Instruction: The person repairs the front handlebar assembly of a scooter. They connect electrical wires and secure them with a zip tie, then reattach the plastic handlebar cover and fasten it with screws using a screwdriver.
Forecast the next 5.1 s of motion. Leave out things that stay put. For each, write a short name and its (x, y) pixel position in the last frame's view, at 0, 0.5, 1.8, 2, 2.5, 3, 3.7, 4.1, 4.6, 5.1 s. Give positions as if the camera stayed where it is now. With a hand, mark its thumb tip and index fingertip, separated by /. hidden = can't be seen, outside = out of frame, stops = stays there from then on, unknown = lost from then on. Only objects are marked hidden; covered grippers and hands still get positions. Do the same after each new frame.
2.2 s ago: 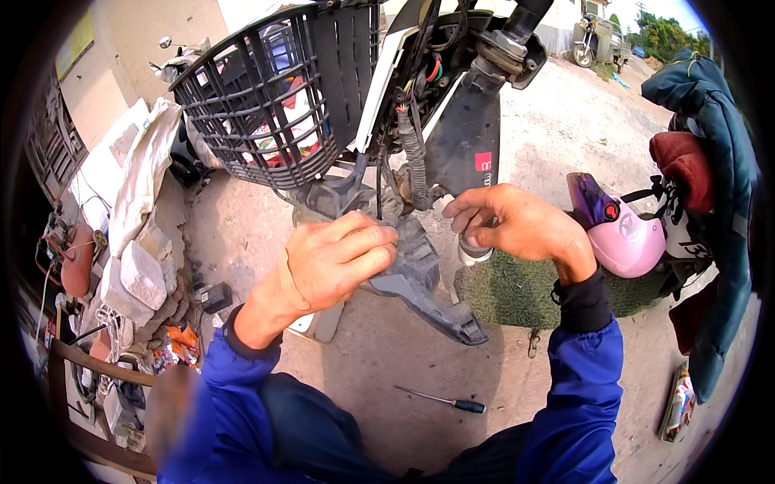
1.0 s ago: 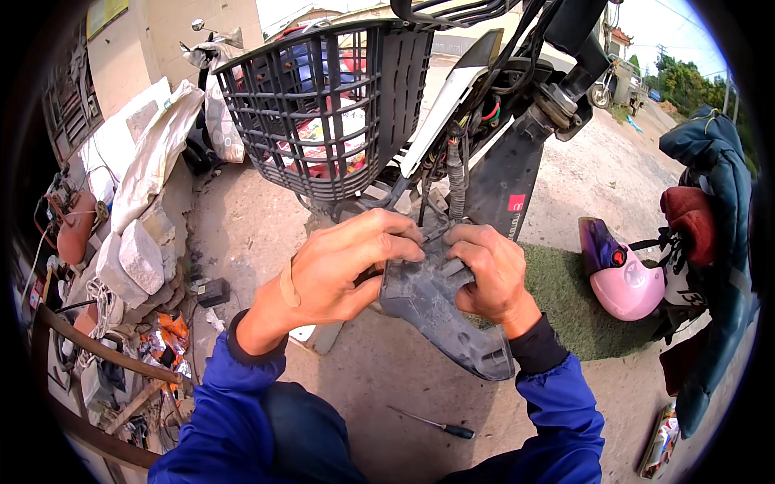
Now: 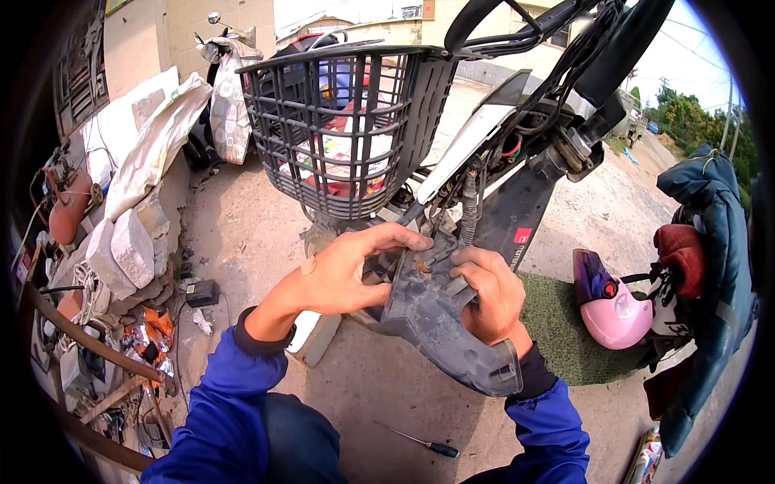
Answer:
dark gray plastic cover with turn signal: (436, 317) (485, 254) (503, 153) (507, 155) (491, 137) (500, 138) (508, 143) (515, 140) (509, 126) (522, 139)
left hand: (373, 285)/(423, 243) (409, 282)/(436, 221) (437, 210)/(467, 136) (448, 210)/(490, 117) (479, 171)/(473, 82) (488, 172)/(474, 82) (497, 169)/(482, 83) (500, 169)/(498, 88) (504, 161)/(478, 76) (483, 166)/(492, 89)
right hand: (469, 283)/(462, 265) (459, 248)/(478, 233) (470, 226)/(489, 217) (444, 235)/(464, 230) (438, 233)/(451, 228) (440, 237)/(446, 231) (436, 233)/(453, 231) (434, 236)/(452, 232) (447, 233)/(465, 225) (541, 178)/(555, 131)

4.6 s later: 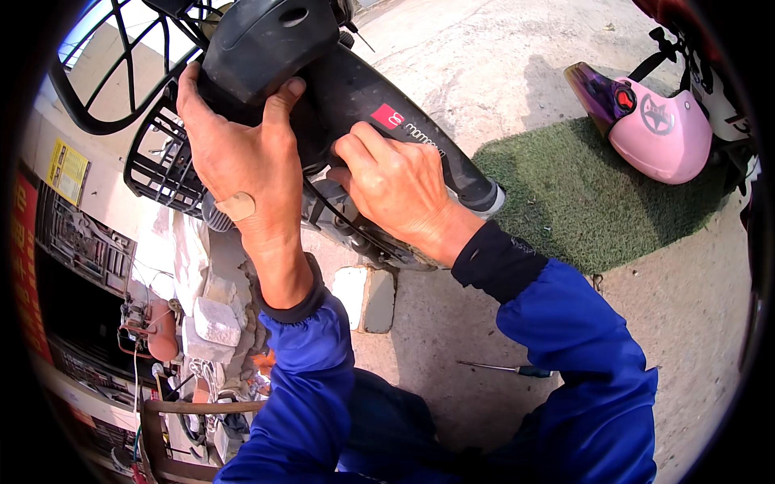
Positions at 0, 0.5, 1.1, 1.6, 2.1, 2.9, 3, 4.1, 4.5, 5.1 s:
dark gray plastic cover with turn signal: (266, 54) (278, 52) (296, 31) (297, 52) (322, 43) (334, 44) (333, 42) (308, 52) (305, 49) (308, 39)
left hand: (296, 80)/(199, 70) (291, 100)/(198, 74) (305, 86)/(229, 40) (345, 204)/(329, 192) (315, 161)/(310, 139) (338, 134)/(323, 123) (338, 135)/(322, 124) (335, 146)/(301, 122) (336, 142)/(300, 120) (326, 147)/(303, 121)
right hand: (343, 169)/(345, 152) (284, 77)/outside (297, 55)/(338, 2) (308, 49)/outside (320, 40)/outside (279, 11)/outside (271, 7)/outside outside (279, 49)/outside (281, 69)/outside

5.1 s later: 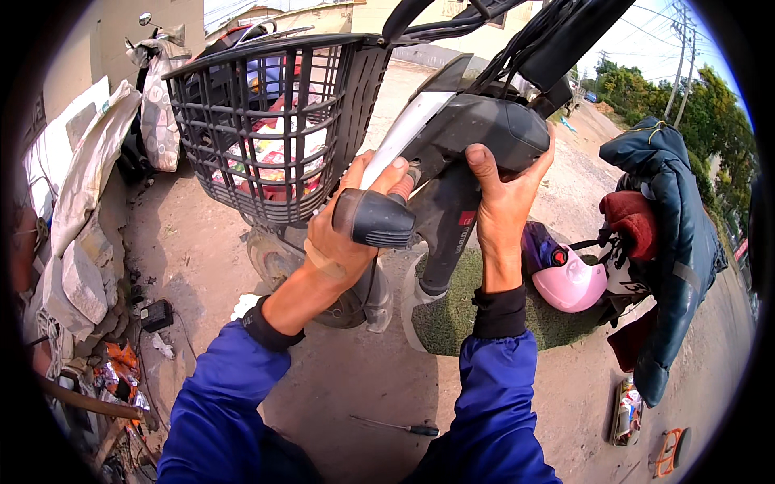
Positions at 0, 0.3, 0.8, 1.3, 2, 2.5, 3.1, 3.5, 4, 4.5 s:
dark gray plastic cover with turn signal: (475, 131) (477, 126) (476, 126) (482, 159) (482, 194) (485, 196) (476, 204) (479, 208) (468, 207) (478, 209)
left hand: (396, 199)/(409, 172) (373, 200)/(399, 172) (389, 201)/(403, 178) (398, 210)/(404, 188) (380, 227)/(415, 208) (403, 224)/(413, 211) (379, 216)/(381, 189) (382, 212)/(419, 190) (389, 215)/(382, 186) (375, 225)/(375, 186)
right hand: (467, 143)/(540, 122) (444, 147)/(529, 125) (437, 148)/(532, 124) (541, 175)/(545, 149) (570, 197)/(537, 158) (572, 199)/(539, 157) (573, 205)/(538, 165) (576, 206)/(531, 182) (581, 200)/(537, 180) (597, 192)/(551, 183)

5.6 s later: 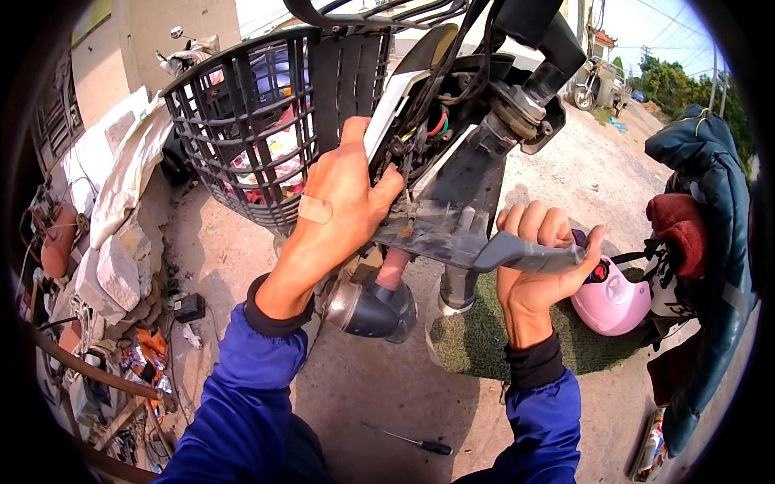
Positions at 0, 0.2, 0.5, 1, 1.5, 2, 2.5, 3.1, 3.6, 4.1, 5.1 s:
dark gray plastic cover with turn signal: (466, 244) (465, 245) (466, 252) (452, 265) (464, 262) (454, 262) (454, 263) (452, 261) (472, 262) (465, 262) (547, 239)
left hand: (392, 164)/(376, 135) (396, 166)/(374, 128) (399, 164)/(373, 119) (392, 172)/(381, 127) (404, 178)/(384, 123) (407, 166)/(389, 105) (400, 159)/(383, 111) (409, 174)/(388, 110) (396, 189)/(389, 129) (399, 180)/(384, 126) (394, 262)/(405, 212)
right hand: (608, 229)/(551, 251) (610, 229)/(550, 252) (614, 234)/(549, 253) (617, 265)/(544, 274) (619, 274)/(547, 279) (622, 276)/(547, 278) (619, 280)/(544, 269) (556, 314)/(540, 261) (574, 296)/(552, 258) (554, 309)/(542, 259) (676, 270)/(617, 270)

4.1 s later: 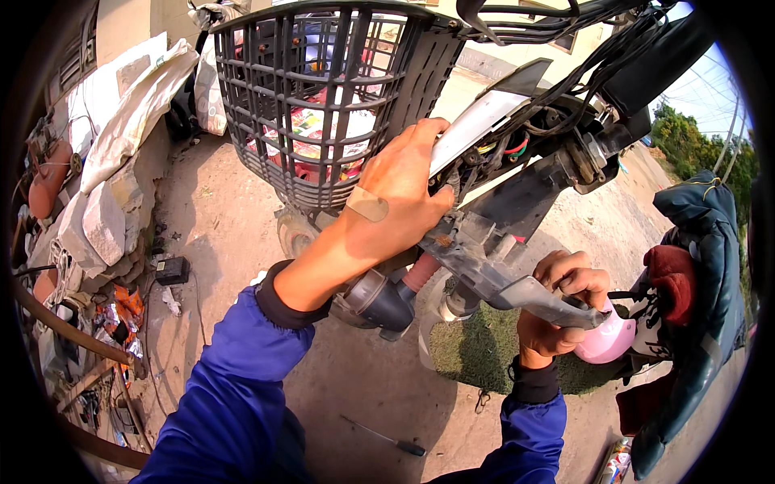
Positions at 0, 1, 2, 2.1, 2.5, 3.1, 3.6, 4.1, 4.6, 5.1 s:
dark gray plastic cover with turn signal: (503, 278) (566, 268) (509, 277) (505, 281) (454, 277) (443, 286) (436, 293) (445, 292) (444, 318) (433, 306)
left hand: (447, 185)/(443, 129) (426, 265)/(438, 216) (439, 257)/(460, 191) (435, 258)/(454, 188) (417, 255)/(429, 194) (361, 252)/(390, 213) (348, 242)/(387, 213) (364, 250)/(411, 212) (385, 290)/(443, 246) (369, 290)/(431, 247)
right hand: (580, 333)/(567, 287) (675, 315)/(626, 307) (663, 313)/(594, 285) (642, 271)/(570, 243) (412, 282)/(409, 256) (405, 272)/(428, 210) (404, 281)/(405, 268) (390, 255)/(416, 224) (391, 267)/(433, 188) (402, 254)/(438, 193)

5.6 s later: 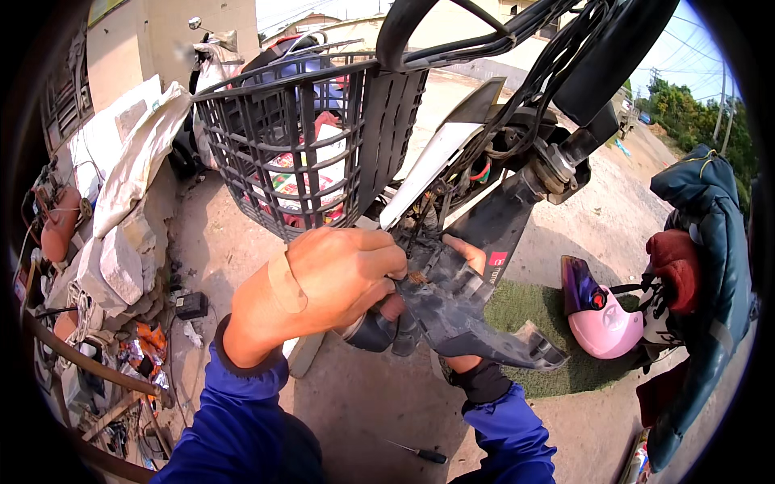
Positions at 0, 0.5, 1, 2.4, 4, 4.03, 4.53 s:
dark gray plastic cover with turn signal: (454, 317) (509, 221) (507, 172) (491, 161) (486, 144) (487, 147) (482, 149)
left hand: (377, 287)/(391, 271) (389, 247)/(401, 232) (409, 218)/(402, 205) (401, 219)/(417, 197) (403, 210)/(398, 191) (402, 210)/(398, 192) (397, 216)/(400, 198)
right hand: (400, 283)/(445, 236) (440, 244)/(464, 221) (487, 213)/(527, 219) (454, 192)/(590, 150) (473, 188)/(556, 146) (490, 193)/(554, 142) (508, 187)/(561, 138)

